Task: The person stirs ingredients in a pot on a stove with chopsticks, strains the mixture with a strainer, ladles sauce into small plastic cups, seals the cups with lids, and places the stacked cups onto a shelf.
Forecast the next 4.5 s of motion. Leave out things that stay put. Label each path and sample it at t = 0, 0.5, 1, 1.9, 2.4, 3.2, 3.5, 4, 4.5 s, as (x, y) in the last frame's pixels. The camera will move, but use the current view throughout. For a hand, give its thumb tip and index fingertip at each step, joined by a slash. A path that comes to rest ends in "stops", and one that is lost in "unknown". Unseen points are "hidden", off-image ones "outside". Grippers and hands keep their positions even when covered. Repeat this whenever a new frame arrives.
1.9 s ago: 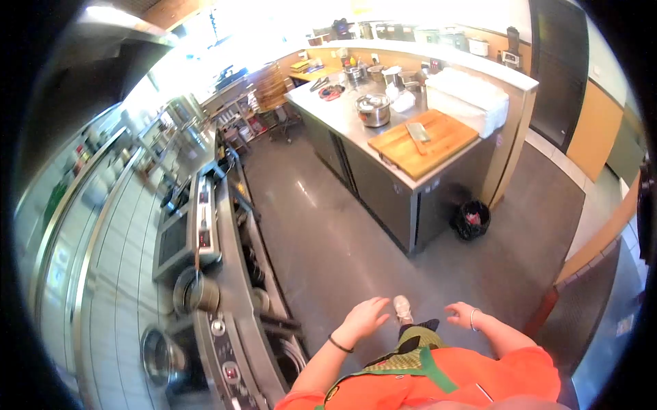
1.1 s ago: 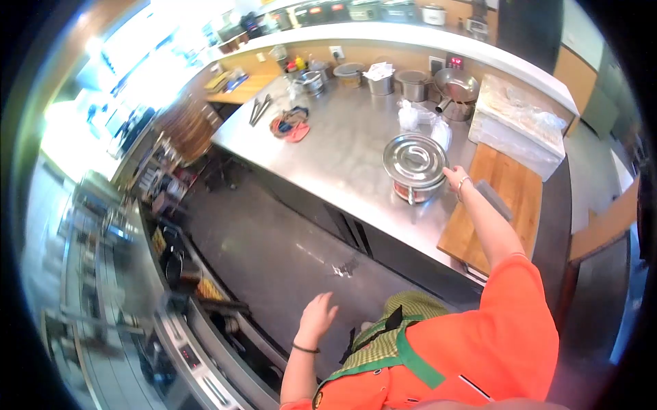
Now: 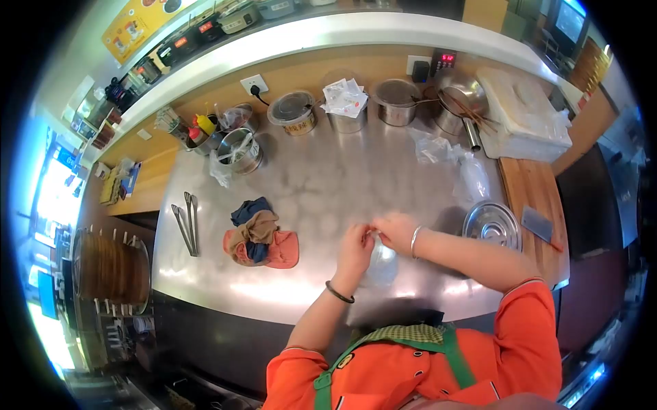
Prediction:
clear plastic sleeve for lids: (379, 259) (374, 253) (374, 273) stops
steel pot with bagged green seasoning: (240, 151) (240, 151) (240, 151) (232, 144) stops
steel pot for dried chilies: (239, 119) (239, 119) (239, 119) (239, 119) (239, 119) (222, 158) (220, 188) (226, 190) (226, 190)
plastic bag of dried red chilies: (238, 117) (238, 117) (238, 117) (238, 117) (238, 117) (218, 158) (214, 189) stops
left hand: (370, 236)/(372, 229) (351, 254)/(352, 251) (351, 269)/(350, 262) (237, 155)/(228, 157) (223, 145)/(222, 142) (222, 177)/(225, 175) (220, 211)/(218, 203) (204, 186)/(208, 183) (208, 181)/(212, 175)
right hand: (380, 235)/(376, 230) (393, 240)/(391, 232) (371, 268)/(370, 260) (372, 268)/(368, 266) (375, 260)/(371, 240) (263, 208)/(256, 197) (223, 200)/(216, 177) (225, 178)/(226, 176) (213, 190)/(208, 172)

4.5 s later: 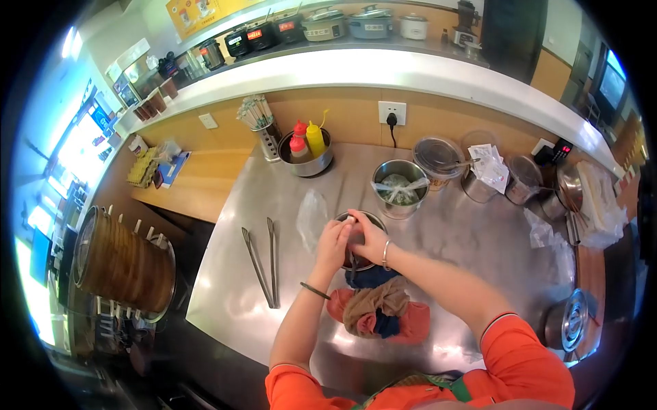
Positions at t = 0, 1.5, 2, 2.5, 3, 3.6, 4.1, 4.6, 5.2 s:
stack of clear plastic lids: (490, 345) (490, 345) (490, 345) (490, 345) (490, 345) (471, 333) (480, 301) (490, 301) (489, 304)
clear plastic sleeve for lids: (491, 348) (491, 348) (491, 348) (491, 348) (491, 348) (483, 337) (489, 307) (502, 299) (494, 316)
steel pot for dried chilies: (359, 241) (359, 241) (356, 241) (342, 196) (337, 181) stops
plastic bag of dried red chilies: (356, 237) (362, 245) (356, 243) (342, 197) (337, 176) stops
left hand: (349, 228)/(351, 220) (350, 236)/(353, 226) (327, 258)/(319, 247) (336, 213)/(333, 206) (514, 331)/(519, 317) (499, 343)/(494, 329) (514, 327)/(506, 301) (511, 308)/(507, 298) (503, 310)/(506, 309)
right hand: (353, 243)/(350, 215) (359, 223)/(357, 228) (404, 221)/(411, 219) (442, 238)/(439, 223) (538, 356)/(540, 342) (538, 338)/(534, 331) (564, 339)/(568, 331) (539, 355)/(537, 353) (519, 318)/(515, 314)

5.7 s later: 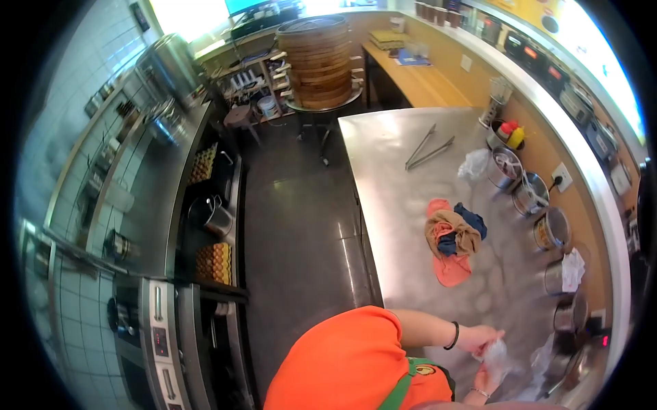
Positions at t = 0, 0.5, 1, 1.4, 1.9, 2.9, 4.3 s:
stack of clear plastic lids: (497, 357) (492, 348) (479, 341) (487, 341) (501, 337) (498, 370) (495, 327)
clear plastic sleeve for lids: (496, 358) (489, 348) (476, 343) (480, 342) (504, 335) (502, 362) (453, 356)
left hand: (501, 337)/(496, 342) (498, 326)/(496, 330) (494, 332)/(492, 329) (494, 320)/(495, 321) (494, 336)/(497, 327) (505, 357)/(505, 354) (469, 341)/(467, 345)
right hand: (498, 364)/(499, 359) (498, 362)/(499, 355) (491, 351)/(488, 347) (504, 353)/(504, 348) (498, 353)/(489, 355) (490, 380)/(498, 377) (437, 392)/(444, 385)

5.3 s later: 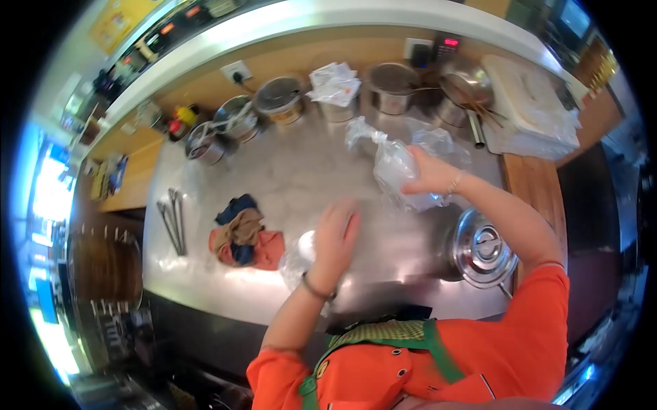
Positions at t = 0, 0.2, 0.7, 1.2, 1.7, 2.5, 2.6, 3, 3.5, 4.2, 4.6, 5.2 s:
stack of clear plastic cups: (402, 173) (370, 226) (377, 291) (385, 297) (389, 295) (387, 289) (392, 282) (391, 240) (382, 214) (400, 214) (407, 229) (412, 232)
clear plastic sleeve for cups: (393, 164) (364, 213) (376, 274) (383, 293) (389, 285) (394, 276) (395, 267) (387, 234) (378, 209) (408, 189) (414, 189) (449, 150)
left hand: (352, 214)/(350, 204) (353, 199)/(349, 187) (375, 265)/(373, 260) (382, 272)/(382, 275) (382, 276)/(379, 273) (367, 277)/(366, 265) (368, 281)/(363, 260) (380, 275)/(375, 267) (358, 243)/(353, 237) (372, 196)/(359, 211) (384, 180)/(379, 195) (321, 228)/(312, 197)
right hand: (406, 195)/(409, 154) (382, 252)/(386, 201) (381, 275)/(385, 263) (391, 283)/(392, 277) (396, 284)/(399, 276) (418, 267)/(413, 259) (422, 265)/(423, 251) (397, 274)/(399, 264) (382, 250)/(394, 237) (444, 191)/(448, 196) (454, 180)/(454, 178) (498, 118)/(498, 109)

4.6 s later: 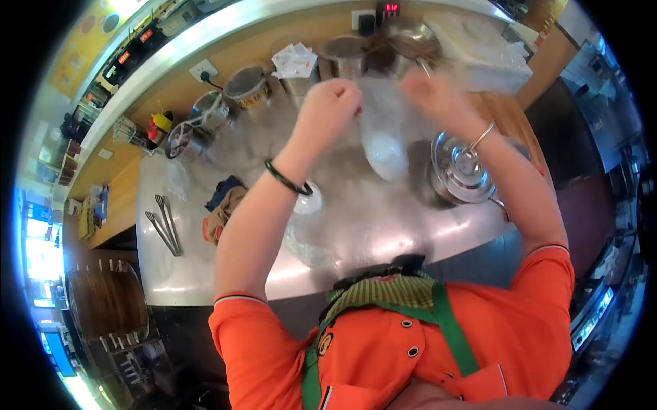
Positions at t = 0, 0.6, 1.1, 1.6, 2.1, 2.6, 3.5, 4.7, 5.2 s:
stack of clear plastic lids: (309, 200) (309, 200) (312, 200) (322, 182) stops
clear plastic sleeve for lids: (308, 244) (308, 244) (309, 230) (235, 165) (255, 172) stops
stack of clear plastic cups: (386, 156) (392, 164) (392, 164) (392, 164) (388, 174) (379, 192) (376, 184) stops
clear plastic sleeve for cups: (383, 121) (404, 83) (398, 104) stops
round steel pot lid: (464, 165) (464, 165) (464, 165) (464, 165) (464, 165) (464, 165) (464, 165) (508, 132) (506, 143)
small clear plastic cup: hidden hidden hidden hidden hidden hidden (392, 206) (422, 227) (456, 247)
left hand: (350, 84)/(350, 100) (307, 157)/(294, 134) (296, 220)/(296, 210) (277, 206)/(247, 187) (339, 216)/(322, 190) (364, 192)/(362, 184) (403, 219)/(392, 180) (430, 238)/(415, 211) (452, 267)/(452, 232)
right hand: (407, 79)/(408, 82) (418, 18)/(419, 16) (324, 201)/(309, 175) (409, 224)/(403, 203) (388, 186)/(389, 153) (388, 202)/(396, 182) (408, 202)/(394, 191) (507, 137)/(505, 131) (511, 188)/(506, 170)

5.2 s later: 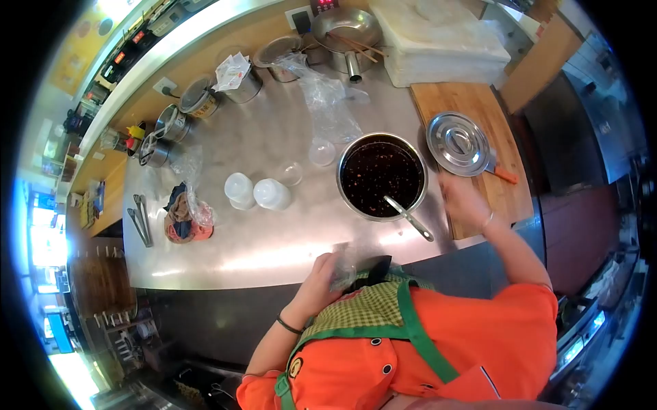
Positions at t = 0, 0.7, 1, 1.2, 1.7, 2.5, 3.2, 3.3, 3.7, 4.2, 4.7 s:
steel ladle: (408, 217) (398, 192) (404, 187) (410, 184) (439, 160) (434, 208) (424, 197) (425, 190) (427, 184) (407, 191) (409, 192)
small clear plastic cup: (346, 269) (337, 285) (332, 250) (330, 233) (348, 186) (373, 174) (338, 195) (336, 196) (348, 191) (335, 201) (308, 230)
left hand: (341, 289)/(339, 253) (329, 302)/(340, 266) (339, 272)/(326, 234) (343, 251)/(321, 216) (356, 203)/(327, 165) (384, 191)/(345, 155) (352, 207)/(313, 178) (349, 208)/(309, 179) (359, 204)/(321, 171) (348, 213)/(309, 183) (317, 238)/(291, 215)
right hand: (444, 203)/(439, 181) (419, 187)/(411, 190) (444, 183)/(434, 185) (455, 178)/(445, 179) (496, 152)/(485, 155) (482, 244)/(475, 238) (457, 203)/(450, 204) (465, 193)/(457, 194) (484, 196)/(473, 199) (470, 206)/(460, 205) (445, 205)/(437, 203)

